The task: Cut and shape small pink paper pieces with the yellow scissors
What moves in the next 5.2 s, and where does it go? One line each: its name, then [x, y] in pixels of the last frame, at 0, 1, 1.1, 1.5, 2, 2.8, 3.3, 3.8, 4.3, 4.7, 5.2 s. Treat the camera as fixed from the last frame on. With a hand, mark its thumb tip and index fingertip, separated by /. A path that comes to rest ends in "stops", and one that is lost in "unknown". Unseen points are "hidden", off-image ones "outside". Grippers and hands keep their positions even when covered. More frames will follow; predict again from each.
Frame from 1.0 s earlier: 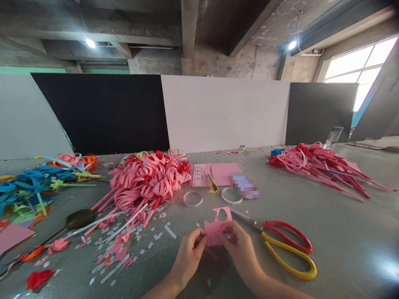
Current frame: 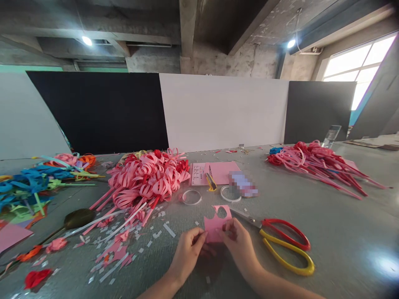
yellow and red handled scissors: [269, 233] [269, 233] [269, 233] [269, 232] [269, 231] [259, 235] [257, 242] [258, 243] stops
pink paper sheet with round cutouts: [217, 225] [215, 225] [215, 225] [211, 220] [208, 217] [201, 187] [198, 182] [217, 192] stops
left hand: [209, 231]/[209, 243] [211, 233]/[215, 240] [210, 232]/[216, 240] [206, 226]/[207, 238] [203, 223]/[205, 233] [200, 195]/[205, 202] [199, 192]/[203, 199] [215, 205]/[220, 211] [216, 205]/[220, 212] stops
right hand: [221, 230]/[228, 234] [219, 232]/[228, 238] [218, 233]/[226, 239] [265, 227]/[263, 227] [269, 235]/[270, 229] [252, 241]/[255, 241] [250, 247]/[256, 250] [251, 250]/[256, 253] [249, 246]/[262, 255] stops

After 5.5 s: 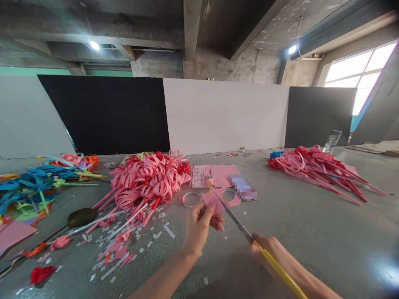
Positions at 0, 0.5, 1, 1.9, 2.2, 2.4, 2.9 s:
yellow and red handled scissors: [256, 244] [257, 242] [257, 244] [257, 248] [258, 249] [258, 252] [260, 254]
pink paper sheet with round cutouts: [219, 196] [224, 197] [226, 199] [226, 202] [225, 204] [223, 211] [222, 215]
left hand: [217, 203]/[218, 212] [221, 206]/[222, 217] [222, 207]/[224, 217] [216, 213]/[215, 220] [215, 213]/[213, 222] [212, 218]/[209, 227] [211, 220]/[214, 214]
right hand: [246, 244]/[258, 258] [252, 249]/[253, 257] [253, 250]/[251, 256] [250, 251]/[254, 263] [250, 254]/[257, 266] [253, 259]/[259, 268] [254, 261]/[263, 272]

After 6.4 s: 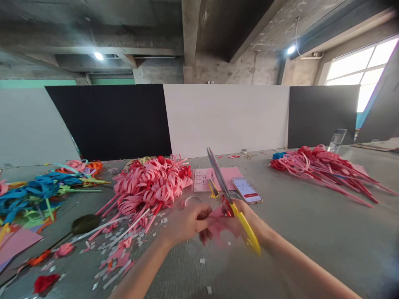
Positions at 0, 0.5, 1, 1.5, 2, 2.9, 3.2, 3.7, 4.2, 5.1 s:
yellow and red handled scissors: [233, 206] [242, 196] [245, 209] [249, 222] [242, 220] [243, 219] [244, 219] [246, 220] [249, 224] [243, 224]
pink paper sheet with round cutouts: [219, 224] [220, 208] [204, 192] [202, 192] [203, 196] [203, 197] [203, 196] [202, 199] [200, 205] [202, 207]
left hand: [216, 221]/[212, 227] [217, 204]/[216, 213] [197, 196]/[199, 203] [194, 195]/[196, 200] [200, 198]/[203, 203] [201, 197]/[202, 203] [201, 197]/[201, 200] [199, 199]/[198, 203] [196, 204]/[196, 207] [199, 204]/[200, 208]
right hand: [222, 221]/[229, 222] [226, 199]/[232, 201] unknown

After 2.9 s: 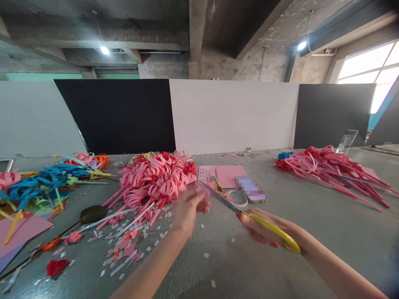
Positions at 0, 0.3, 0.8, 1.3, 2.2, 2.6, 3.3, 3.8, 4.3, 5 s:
yellow and red handled scissors: [249, 216] [250, 216] [252, 217] [255, 221] [249, 221] [250, 222] [250, 225] [266, 199] [242, 210] [255, 197]
pink paper sheet with round cutouts: [209, 193] [208, 192] [207, 194] [206, 200] [208, 202] [207, 207] [205, 211] [214, 221] [230, 242] [216, 213]
left hand: [206, 193]/[207, 198] [206, 193]/[206, 196] [205, 194]/[203, 199] [201, 200]/[201, 202] [205, 199]/[205, 203] [204, 202]/[204, 206] [201, 208]/[200, 212] [213, 207]/[210, 215] [228, 226]/[219, 234] [219, 200]/[222, 211]
right hand: [242, 219]/[259, 237] [243, 219]/[265, 237] [244, 220]/[272, 240] [245, 224]/[277, 245] [241, 226]/[253, 240] [243, 227]/[259, 241] [243, 236]/[262, 245] [255, 211]/[259, 221] [234, 224]/[234, 223] [238, 202]/[246, 209]

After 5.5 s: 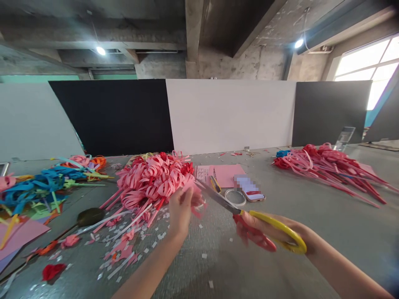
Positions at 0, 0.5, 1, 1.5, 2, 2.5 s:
yellow and red handled scissors: [248, 217] [244, 218] [242, 215] [239, 217] stops
left hand: [194, 188]/[197, 195] [195, 188]/[199, 195] [204, 193]/[208, 203] [202, 191]/[205, 201] stops
right hand: [243, 217]/[254, 243] [240, 218]/[251, 243] [238, 217]/[246, 238] [233, 217]/[239, 238] [230, 218]/[239, 237] [230, 217]/[244, 237]

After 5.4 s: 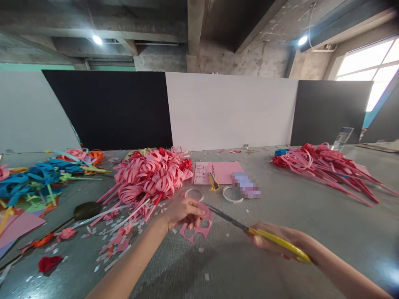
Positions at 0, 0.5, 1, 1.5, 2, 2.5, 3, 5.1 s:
yellow and red handled scissors: [256, 233] [271, 216] [253, 227] [250, 229] stops
pink paper sheet with round cutouts: [198, 228] [198, 228] [198, 228] [221, 255] [226, 251] [198, 227] [187, 230] [132, 233]
small round pink paper piece: [202, 208] [198, 214] [202, 243] [219, 246] [212, 252] [168, 219] [168, 221] [169, 194]
left hand: [204, 214]/[204, 218] [200, 218]/[197, 223] [201, 249]/[201, 252] [219, 254]/[220, 259] [210, 256]/[208, 261] [169, 225]/[164, 230] [168, 226]/[162, 230] [173, 199]/[169, 208]
right hand: [250, 240]/[264, 251] [266, 222]/[276, 233] [251, 234]/[256, 234] [226, 247]/[221, 243] [235, 230]/[233, 237] [220, 211]/[223, 213] [190, 242]/[188, 216] [187, 202]/[183, 193]

